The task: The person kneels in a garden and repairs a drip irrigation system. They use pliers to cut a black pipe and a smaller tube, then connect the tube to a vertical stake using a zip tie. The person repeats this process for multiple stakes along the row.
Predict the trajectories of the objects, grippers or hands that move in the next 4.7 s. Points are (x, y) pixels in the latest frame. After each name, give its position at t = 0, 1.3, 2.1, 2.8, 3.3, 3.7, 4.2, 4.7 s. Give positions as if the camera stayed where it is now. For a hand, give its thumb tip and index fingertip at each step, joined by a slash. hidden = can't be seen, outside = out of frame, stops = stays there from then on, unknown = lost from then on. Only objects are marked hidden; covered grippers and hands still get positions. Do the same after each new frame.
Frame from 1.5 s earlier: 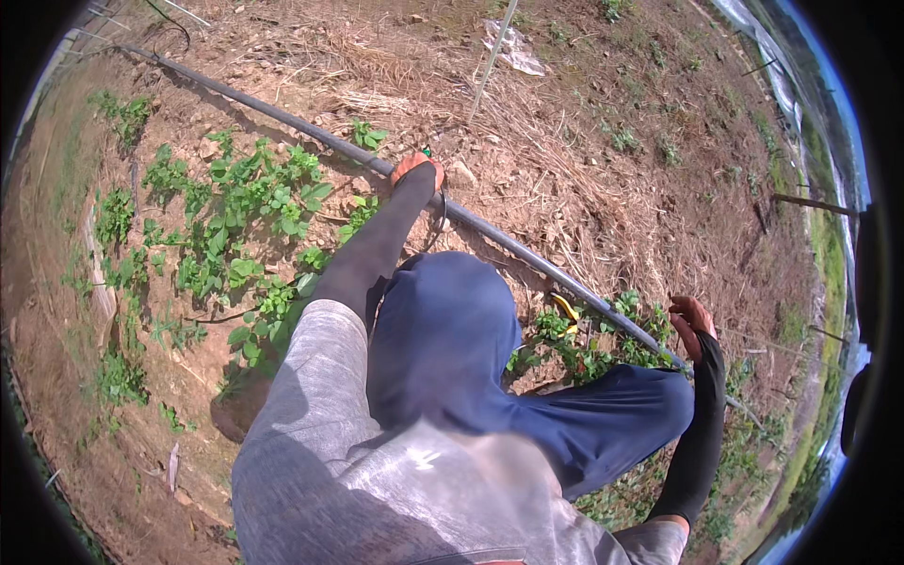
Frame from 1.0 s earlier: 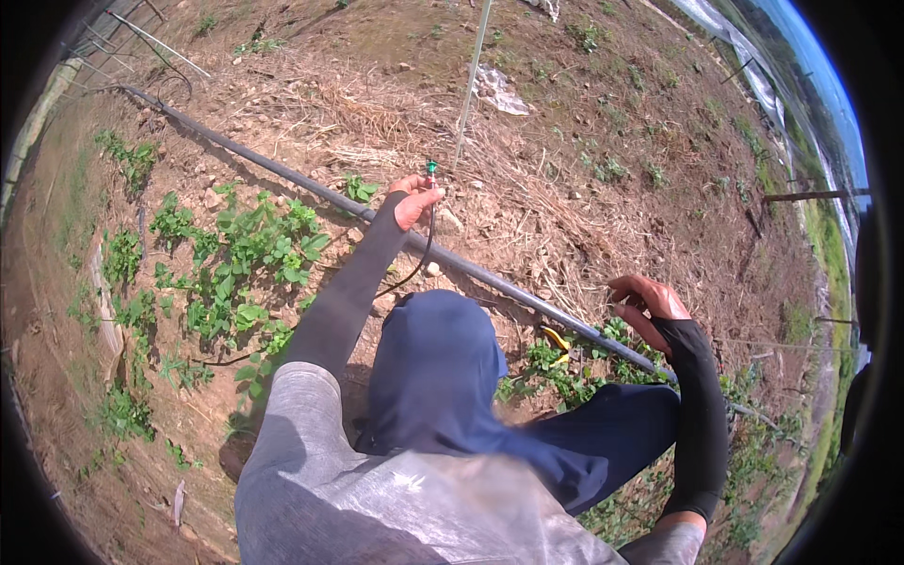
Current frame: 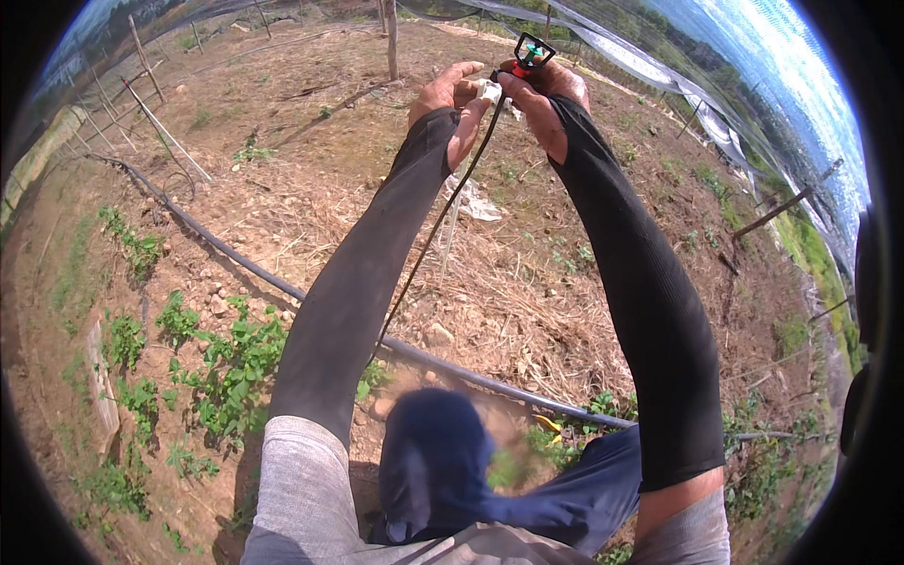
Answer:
thin black tube: (418, 266) (405, 312) (407, 277) stops
red-handled screwdriver: hidden hidden (563, 452) (610, 441) (560, 385) (448, 360) (438, 353) (437, 350)
left hand: (484, 101)/(479, 69) (482, 118)/(465, 80) (327, 360)/(316, 342) (408, 366)/(404, 351) (415, 357)/(416, 343) (421, 357)/(419, 340) (426, 357)/(428, 343) (427, 356)/(429, 342)
right hand: (502, 78)/(505, 72) (515, 107)/(516, 88) (573, 475)/(582, 463) (615, 447)/(617, 447) (576, 397)/(569, 379) (451, 366)/(452, 357) (446, 359)/(445, 353) (446, 356)/(442, 351)

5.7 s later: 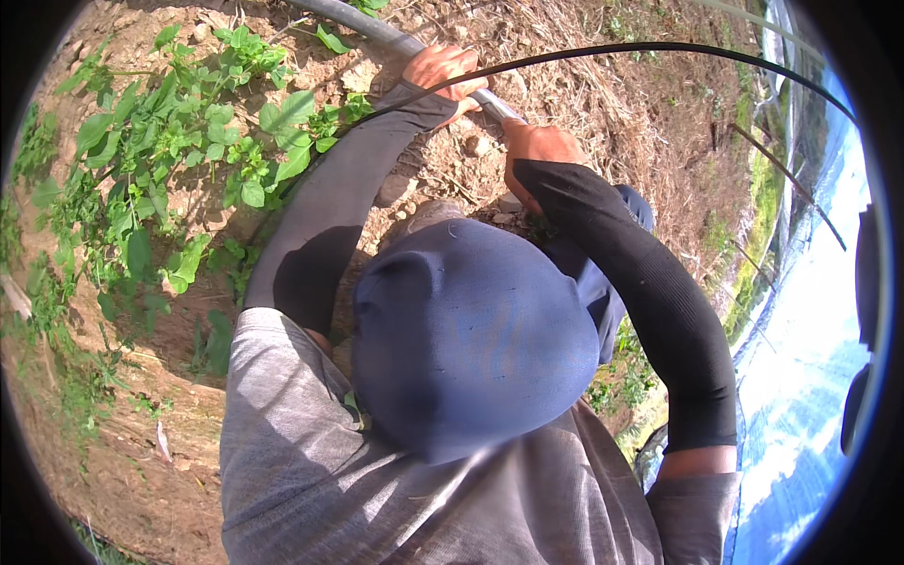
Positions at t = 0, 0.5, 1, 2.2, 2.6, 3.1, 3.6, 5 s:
thin black tube: (636, 47) (636, 47) (636, 47) (636, 47) (707, 21) (726, 84) (612, 74) (714, 75)
red-handled screwdriver: (503, 120) (507, 113) (504, 116) hidden hidden (504, 202) (504, 202) hidden
long dark irrigation pipe: (490, 103) (494, 106) (491, 109) (438, 80) stops
left hand: (472, 103)/(483, 83) (480, 101)/(477, 87) (477, 103)/(481, 85) (401, 221)/(405, 213) (339, 233)/(329, 204) (397, 92)/(376, 34) (652, 148)/(656, 129) (742, 218)/(742, 177)
right hand: (509, 140)/(507, 129) (520, 123)/(505, 125) (506, 127)/(495, 121) (430, 179)/(456, 99) unknown

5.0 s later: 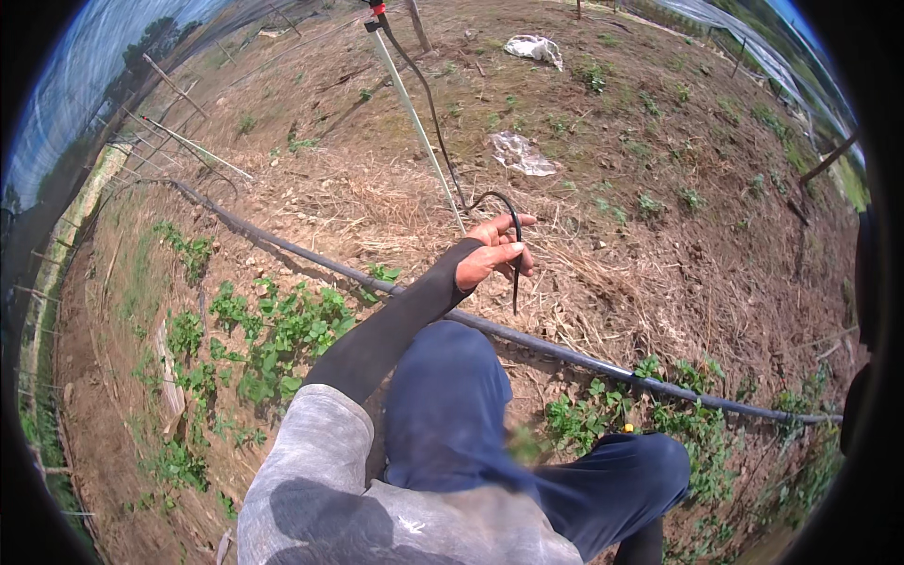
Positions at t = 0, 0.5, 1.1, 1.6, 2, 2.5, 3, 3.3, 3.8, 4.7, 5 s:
thin black tube: (494, 195) (513, 142) (571, 150) (602, 184) (578, 182) (559, 176) (569, 195) (579, 205) (574, 224) (489, 245) (466, 244)
yellow-handled pliers: (627, 428) (727, 363) (596, 264) (676, 224) (683, 226) (608, 267) (578, 275) (575, 276) (562, 293) (493, 326) (480, 321)
long dark irrigation pipe: (470, 321) (470, 321) (470, 321) (470, 321) (470, 321) (470, 321) (470, 321) (470, 321) (470, 321) (499, 313) (488, 315)
left hand: (525, 243)/(535, 222) (515, 158)/(535, 153) (573, 146)/(583, 159) (611, 245)/(620, 257) (613, 315)/(619, 305) (540, 215)/(553, 208) (529, 217)/(541, 208) (533, 219)/(548, 209) (516, 237)/(538, 223) (441, 298)/(448, 294) (442, 323)/(436, 302)
right hand: (620, 456)/(633, 441) (724, 415)/(710, 356) (568, 312)/(568, 269) (642, 241)/(641, 244) (657, 221)/(637, 225) (594, 293)/(601, 290) (566, 306)/(577, 293) (564, 308)/(576, 303) (543, 320)/(549, 290) (495, 343)/(499, 324) (490, 330)/(484, 312)

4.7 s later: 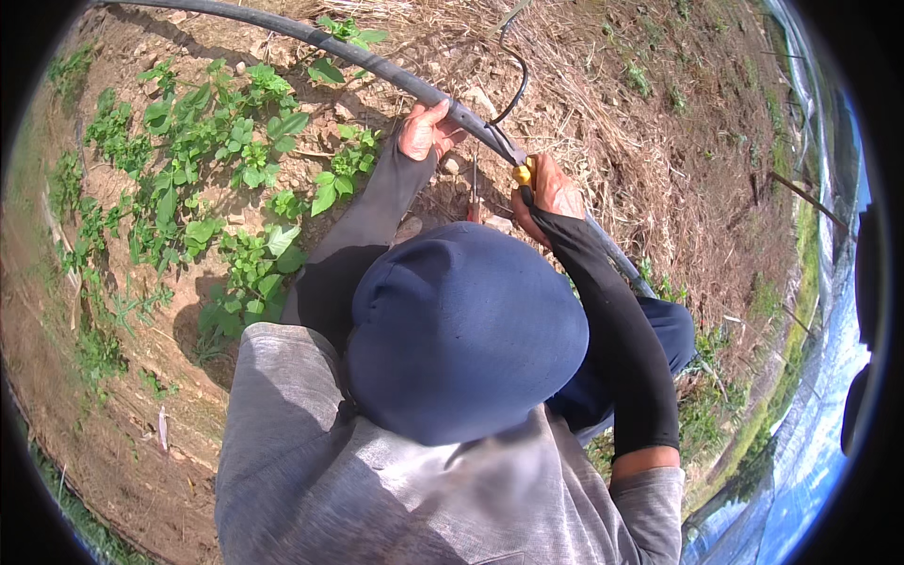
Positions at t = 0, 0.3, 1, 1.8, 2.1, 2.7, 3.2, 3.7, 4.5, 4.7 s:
thin black tube: (511, 51) (467, 39) (480, 32) (493, 50) (476, 41) (470, 48) (469, 47) (479, 82) (583, 40) (583, 40)
yellow-handled pliers: (521, 169) (499, 159) (521, 146) (519, 140) (516, 145) (512, 150) (514, 153) (509, 149) (530, 171) (539, 173)
long dark irrigation pipe: (477, 127) (457, 131) (472, 132) (475, 124) (475, 127) (476, 126) (482, 126) (482, 122) (460, 120) (455, 126)
left hand: (441, 103)/(451, 100) (442, 142)/(439, 110) (467, 149)/(448, 101) (488, 150)/(456, 101) (490, 132)/(463, 114) (487, 129)/(463, 119) (481, 128)/(462, 127) (482, 127)/(466, 129) (430, 138)/(424, 114) (441, 135)/(433, 107)
right hand: (520, 194)/(532, 172) (516, 175)/(515, 148) (537, 147)/(531, 130) (527, 139)/(530, 125) (526, 144)/(528, 128) (526, 150)/(527, 136) (523, 155)/(528, 139) (517, 151)/(527, 137) (532, 183)/(544, 165) (525, 188)/(549, 171)

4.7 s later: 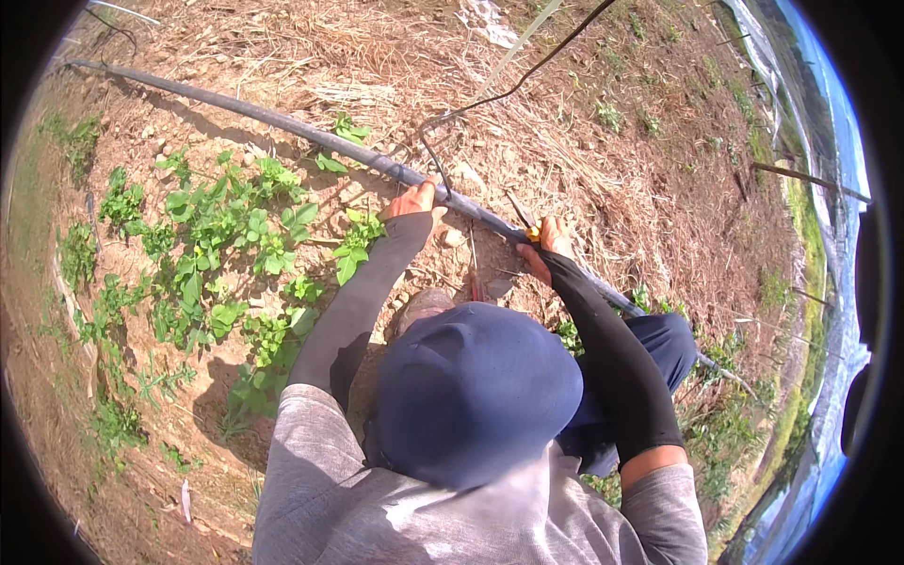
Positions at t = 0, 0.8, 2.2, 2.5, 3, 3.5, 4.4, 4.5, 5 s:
yellow-handled pliers: (533, 233) (578, 356) hidden (614, 374) stops
long dark irrigation pipe: (452, 199) (676, 374) stops
bundle of black zip ties: hidden (631, 419) (630, 428) (634, 419) (635, 419) (637, 419) (641, 403) stops
left hand: (441, 210)/(430, 185) (397, 146)/(378, 124) (650, 427)/(643, 413) (649, 427)/(640, 424) (643, 425)/(638, 426) (648, 419)/(642, 427) (661, 414)/(644, 415) stops
right hand: (523, 248)/(542, 229) (549, 363)/(556, 353) (636, 435)/(635, 424) (635, 427)/(637, 420) (652, 429)/(648, 429) (654, 429)/(654, 428) (628, 422)/(626, 420) (629, 423)/(626, 419) (633, 418)/(632, 415)

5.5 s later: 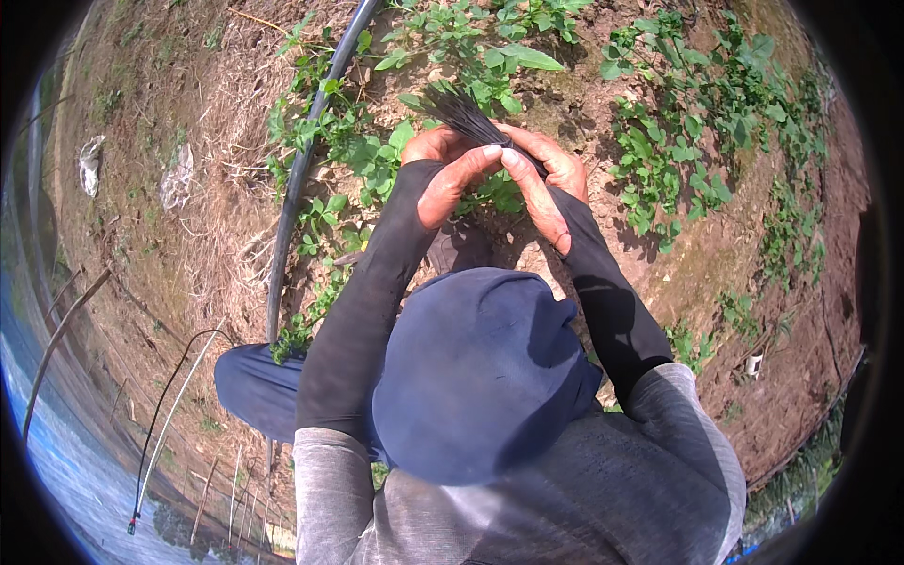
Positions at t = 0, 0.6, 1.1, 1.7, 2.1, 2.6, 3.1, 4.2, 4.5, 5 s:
bundle of black zip ties: (489, 136) (476, 140) (493, 149) (508, 165) (513, 164) (513, 168) (509, 168) (508, 165) (505, 158) (521, 122)
single black zip tie: hidden hidden hidden hidden hidden (544, 127) (534, 130) (545, 123) (614, 115) (586, 163)
left hand: (494, 149)/(494, 149) (487, 143)/(499, 132) (508, 154)/(514, 151) (519, 177)/(521, 179) (521, 178)/(526, 181) (521, 180)/(529, 182) (518, 180)/(526, 181) (517, 176)/(523, 171) (514, 164)/(516, 173) (532, 129)/(528, 134)
right hand: (507, 156)/(499, 125) (516, 150)/(517, 131) (514, 139)/(513, 131) (548, 114)/(546, 114) (543, 120)/(541, 119) (561, 108)/(554, 107) (545, 118)/(548, 112) (559, 111)/(561, 107) (630, 100)/(634, 97) (599, 147)/(601, 143)

